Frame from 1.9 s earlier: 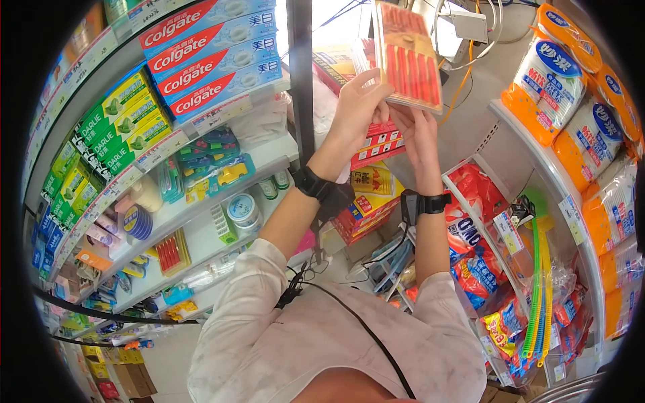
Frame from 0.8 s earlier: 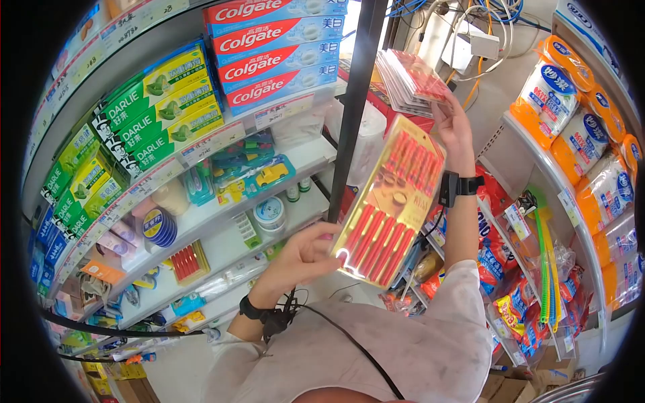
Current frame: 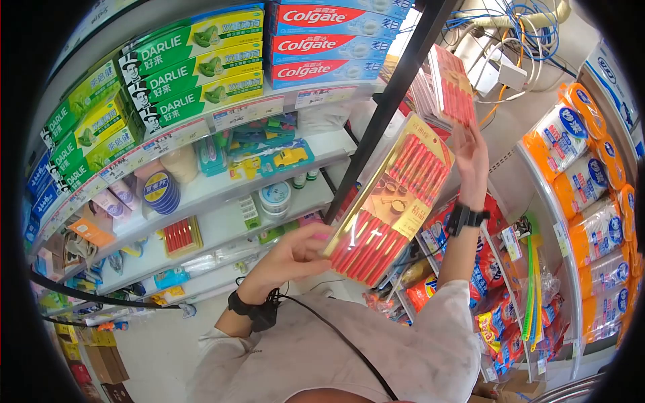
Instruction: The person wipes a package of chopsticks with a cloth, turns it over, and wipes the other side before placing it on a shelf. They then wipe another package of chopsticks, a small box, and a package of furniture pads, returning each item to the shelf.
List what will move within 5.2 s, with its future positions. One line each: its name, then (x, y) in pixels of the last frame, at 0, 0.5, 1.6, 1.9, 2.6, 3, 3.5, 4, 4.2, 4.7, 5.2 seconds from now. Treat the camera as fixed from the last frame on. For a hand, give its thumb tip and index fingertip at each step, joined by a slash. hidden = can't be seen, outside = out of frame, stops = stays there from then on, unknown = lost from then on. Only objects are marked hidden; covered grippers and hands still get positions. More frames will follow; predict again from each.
gold pack of red chopsticks: (391, 204) (368, 205) (291, 290) (233, 300) (173, 250) (175, 238) stops
gold pack of red chopsticks: (453, 86) (444, 153) (336, 285) (272, 293) (190, 250) (188, 234) hidden hidden hidden hidden hidden
left hand: (329, 265)/(337, 234) (317, 271)/(324, 237) (288, 356)/(279, 332) (244, 357)/(237, 336) (164, 282)/(167, 266) (160, 259)/(158, 246) (168, 252)/(157, 236) (173, 255)/(154, 235) (177, 253)/(158, 233) (174, 254)/(157, 237) (176, 252)/(162, 239)
right hand: (471, 124)/(468, 120) (446, 229)/(448, 212) (349, 324)/(351, 296) (290, 323)/(286, 300) (194, 266)/(197, 251) (188, 244)/(196, 232) (182, 250)/(189, 229) (184, 248)/(188, 223) (181, 251)/(182, 220) (186, 249)/(184, 222) (183, 251)/(188, 218)

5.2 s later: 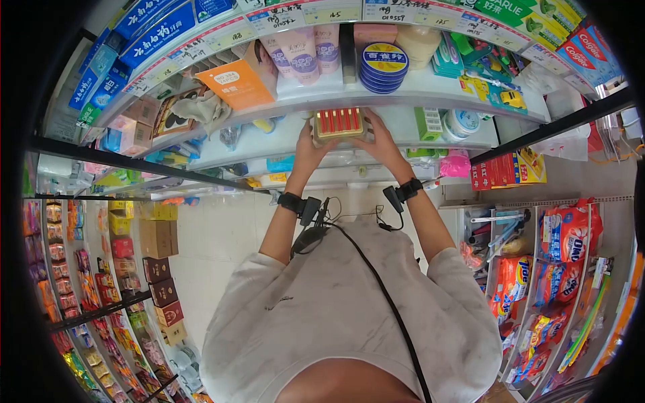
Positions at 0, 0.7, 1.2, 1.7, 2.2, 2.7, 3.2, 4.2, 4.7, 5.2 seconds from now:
stack of white packs of brown chopsticks: (611, 132) (611, 132) (611, 132) (611, 132) (611, 132) (611, 132) (617, 133) (614, 140) (616, 187) (571, 206)
left hand: (336, 139)/(316, 120) (332, 151)/(318, 125) (328, 143)/(317, 124) (325, 145)/(317, 129) (318, 168)/(317, 170) (436, 180)/(431, 182) (499, 190)/(495, 187) (507, 182)/(502, 182) (521, 181)/(520, 176) (580, 218)/(578, 206)
right hand: (351, 140)/(367, 107) (360, 141)/(364, 117) (358, 141)/(362, 119) (355, 145)/(362, 123) (417, 189)/(414, 176) (597, 182)/(599, 176) (625, 160)/(615, 148) (618, 168)/(613, 155) (603, 236)/(602, 218) (544, 280)/(546, 265)

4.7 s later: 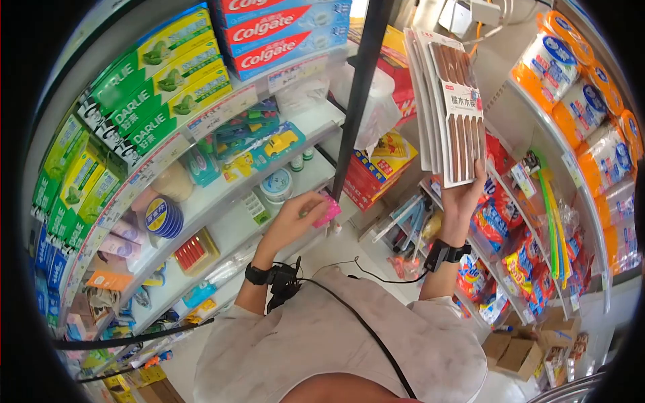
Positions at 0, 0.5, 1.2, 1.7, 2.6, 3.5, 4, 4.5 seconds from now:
stack of white packs of brown chopsticks: (450, 104) (387, 187) (376, 224) (350, 240) (236, 259) (224, 250) (222, 248) (228, 250)
left hand: (325, 211)/(326, 205) (389, 202)/(392, 183) (379, 259)/(352, 223) (326, 294)/(296, 249) (234, 274)/(207, 241) (234, 269)/(201, 237) (230, 263)/(206, 234) (235, 280)/(199, 240)
right hand: (480, 162)/(467, 145) (430, 269)/(436, 244) (378, 268)/(384, 228) (329, 275)/(323, 247) (237, 248)/(233, 230) (225, 251)/(219, 225) (221, 249)/(225, 230) (246, 259)/(243, 227)

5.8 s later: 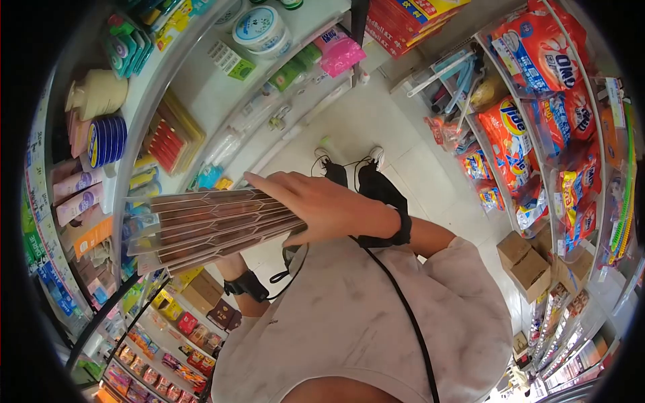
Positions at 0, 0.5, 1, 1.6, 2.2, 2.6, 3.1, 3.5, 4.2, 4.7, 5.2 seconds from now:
stack of white packs of brown chopsticks: (217, 227) (242, 181) (227, 133) (203, 116) (203, 105) (203, 102) (202, 102) (204, 100) (201, 104) (199, 104) (198, 100)
left hand: (198, 232)/(192, 202) (227, 199)/(231, 175) (202, 159)/(211, 141) (195, 152)/(204, 141) (196, 138)/(208, 125) (195, 138)/(211, 119) (187, 145)/(206, 123) (179, 147)/(202, 122) (178, 149)/(199, 124) (181, 142)/(202, 114) (202, 136)/(228, 115)
right hand: (289, 240)/(254, 173) (300, 227)/(278, 165) (252, 159)/(256, 130) (204, 123)/(221, 111) (216, 103)/(217, 103) (214, 104)/(219, 101) (218, 98)/(222, 99) (222, 100)/(229, 94) (218, 106)/(232, 89) (223, 124)/(220, 103) (300, 104)/(293, 103)

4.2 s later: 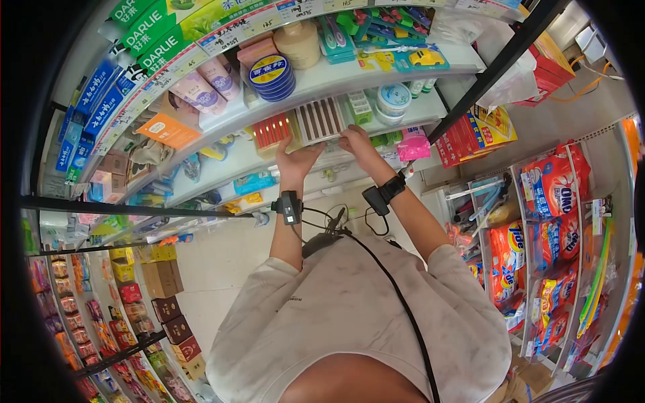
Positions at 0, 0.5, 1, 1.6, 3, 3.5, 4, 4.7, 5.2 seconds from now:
small green box: hidden hidden (355, 210) (355, 210) (354, 209) (370, 211) (414, 206) (327, 190) (311, 177)
left hand: (291, 137)/(311, 132) (300, 134)/(320, 127) (323, 142)/(344, 142) (360, 192)/(363, 196) (352, 213)/(355, 211) (370, 213)/(375, 208) (416, 208)/(424, 202) (329, 201)/(321, 177) (297, 184)/(296, 168)
right hand: (344, 131)/(349, 126) (341, 145)/(339, 130) (395, 166)/(387, 163) (418, 225)/(410, 222) (396, 235)/(391, 234) (411, 238)/(406, 235) (440, 224)/(433, 221) (336, 205)/(329, 179) (311, 178)/(308, 162)

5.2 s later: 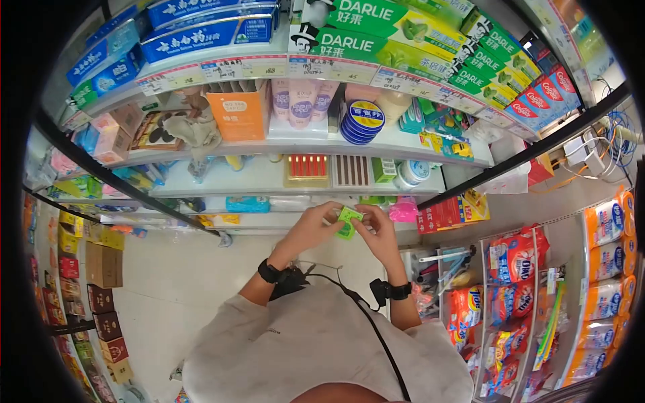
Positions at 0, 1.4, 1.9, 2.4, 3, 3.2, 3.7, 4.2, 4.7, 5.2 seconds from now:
small green box: (349, 221) (388, 183) stops
package of black furniture pads: (156, 131) (156, 131) (156, 131) (156, 131) (156, 131) (156, 131) (156, 131) (150, 131) (158, 120) (152, 112)
left hand: (342, 224)/(342, 209) (388, 187)/(389, 179) (388, 185)/(388, 176) (385, 188)/(385, 182) (263, 169)/(265, 163) (181, 166)/(173, 160) (172, 155)/(167, 141) (171, 154)/(169, 139) (158, 134)/(167, 111) (153, 136)/(155, 115)
right hand: (355, 222)/(356, 207) (397, 196)/(400, 183) (393, 195)/(396, 181) (397, 197)/(400, 186) (382, 207)/(378, 201) (361, 210)/(356, 204) (326, 218)/(323, 212) (313, 222)/(309, 216) (313, 228)/(308, 222) (312, 228)/(308, 223)

